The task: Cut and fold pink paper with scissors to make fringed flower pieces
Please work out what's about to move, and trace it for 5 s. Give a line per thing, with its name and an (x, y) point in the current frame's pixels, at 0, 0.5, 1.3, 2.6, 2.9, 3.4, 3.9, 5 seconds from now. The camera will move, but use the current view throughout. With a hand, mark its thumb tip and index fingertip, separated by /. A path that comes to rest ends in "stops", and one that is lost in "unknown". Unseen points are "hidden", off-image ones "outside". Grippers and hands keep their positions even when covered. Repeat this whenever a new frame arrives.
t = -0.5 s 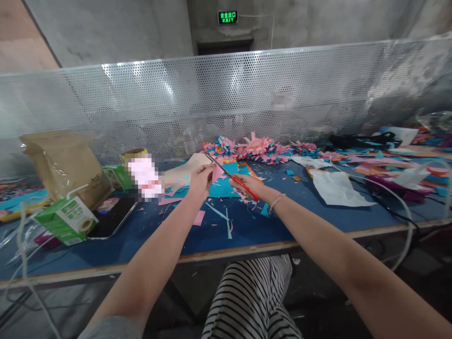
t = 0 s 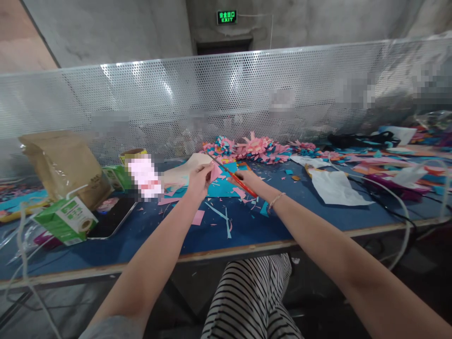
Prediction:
red and yellow handled scissors: (234, 177) (245, 185) (247, 190) stops
small folded pink paper: (215, 171) (221, 174) (226, 177) (226, 178) (227, 181) stops
left hand: (216, 164)/(213, 168) (222, 168)/(218, 171) (230, 173)/(229, 176) (221, 174)/(223, 174) (229, 180)/(226, 178) (229, 180)/(226, 179) (229, 181)/(226, 178) (229, 179)/(227, 182)
right hand: (226, 180)/(239, 183) (241, 175)/(242, 175) (228, 178)/(233, 179) (234, 175)/(228, 175) (230, 177)/(229, 177) stops

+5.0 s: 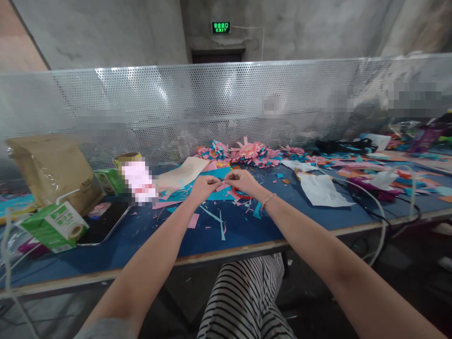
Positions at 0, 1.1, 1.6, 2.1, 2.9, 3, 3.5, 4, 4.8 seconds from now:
red and yellow handled scissors: (239, 193) (239, 193) (238, 187) (234, 186) (227, 185) (228, 185) (230, 182) (258, 182) (258, 182)
small folded pink paper: (222, 186) (213, 172) (210, 177) (204, 169) (204, 168) (204, 167) (208, 173) (214, 176) (221, 179)
left hand: (224, 183)/(222, 186) (213, 170)/(213, 173) (214, 178)/(210, 175) (210, 171)/(204, 169) (210, 169)/(204, 168) (210, 169)/(204, 168) (211, 173)/(209, 172) (216, 177)/(209, 177) (221, 183)/(217, 180)
right hand: (225, 182)/(225, 182) (234, 178)/(231, 175) (239, 188)/(242, 188) unknown

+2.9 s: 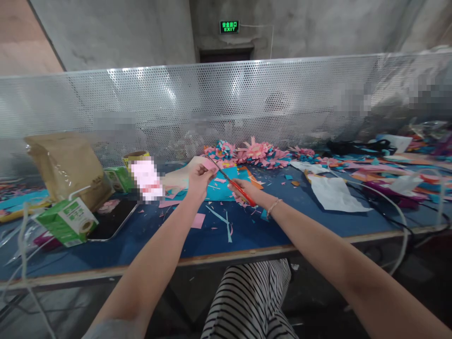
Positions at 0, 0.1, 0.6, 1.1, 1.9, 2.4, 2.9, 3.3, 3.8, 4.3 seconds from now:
red and yellow handled scissors: (235, 186) (236, 185) (237, 182) (267, 183) stops
small folded pink paper: (211, 167) (211, 166) (215, 172) (221, 176) (228, 179) (228, 178) (227, 179) stops
left hand: (217, 169)/(211, 167) (217, 168)/(210, 167) (218, 172)/(216, 171) (223, 177)/(216, 177) (228, 183)/(224, 179) (231, 181)/(226, 178) (230, 182)/(227, 179) (224, 182)/(226, 178) (225, 179)/(226, 180) (228, 180)/(225, 179)
right hand: (226, 186)/(231, 189) (227, 186)/(233, 189) (237, 186)/(241, 183) (251, 175)/(253, 175) (232, 181)/(232, 184) (229, 182)/(233, 184) (232, 182)/(233, 180) (235, 181)/(233, 176) (232, 180)/(232, 178) (232, 182)/(233, 180)

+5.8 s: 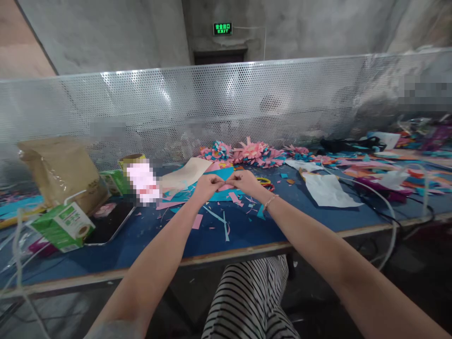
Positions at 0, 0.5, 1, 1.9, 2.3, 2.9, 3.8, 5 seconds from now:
small folded pink paper: (225, 186) (224, 179) (225, 179) (224, 181) (225, 182) (224, 184) (226, 182) (229, 175)
left hand: (225, 183)/(225, 185) (222, 181)/(222, 181) (224, 182)/(222, 181) (223, 184)/(223, 178) (224, 181)/(223, 180) (225, 182)/(223, 182) (225, 181)/(223, 181) (228, 176)/(227, 169)
right hand: (226, 182)/(230, 185) (227, 182)/(229, 185) (229, 180)/(232, 185) (231, 182)/(231, 179) (231, 180)/(228, 179) (227, 181)/(227, 182) (233, 181)/(226, 177) (234, 176)/(228, 174)

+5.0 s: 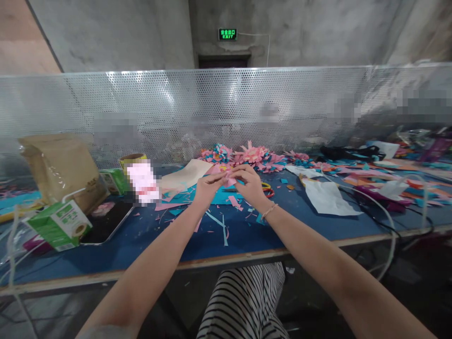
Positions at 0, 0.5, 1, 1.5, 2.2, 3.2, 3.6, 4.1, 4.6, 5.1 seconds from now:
small folded pink paper: (230, 179) (230, 180) (229, 181) (227, 178) (227, 180) (222, 180) (222, 182) (224, 181) (220, 175) (228, 180)
left hand: (228, 179)/(227, 172) (229, 180)/(228, 175) (228, 179)/(228, 174) (229, 180)/(229, 174) (227, 179)/(227, 174) (223, 177)/(225, 179) (224, 179)/(224, 180) (223, 179)/(221, 182) (221, 176)/(220, 180) (229, 184)/(225, 184)

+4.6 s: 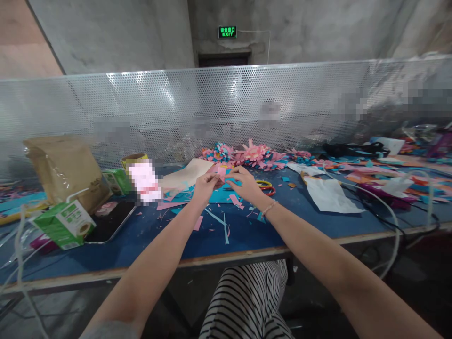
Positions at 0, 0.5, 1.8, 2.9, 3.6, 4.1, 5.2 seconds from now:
red and yellow handled scissors: (263, 186) (263, 186) (263, 186) (263, 186) (263, 186) (263, 186) (246, 188)
small folded pink paper: (220, 173) (228, 178) (227, 177) (224, 181) (224, 182) (224, 182) (216, 180)
left hand: (221, 175)/(221, 179) (229, 182)/(225, 182) (227, 177)/(227, 175) (224, 177)/(223, 177) (227, 180)/(224, 179) (227, 181)/(224, 180) (222, 179)/(219, 180)
right hand: (228, 181)/(223, 177) (235, 176)/(224, 173) (233, 177)/(227, 176) (225, 183)/(224, 180) (227, 182)/(226, 184) (225, 182)/(227, 184) (258, 192)/(257, 186)

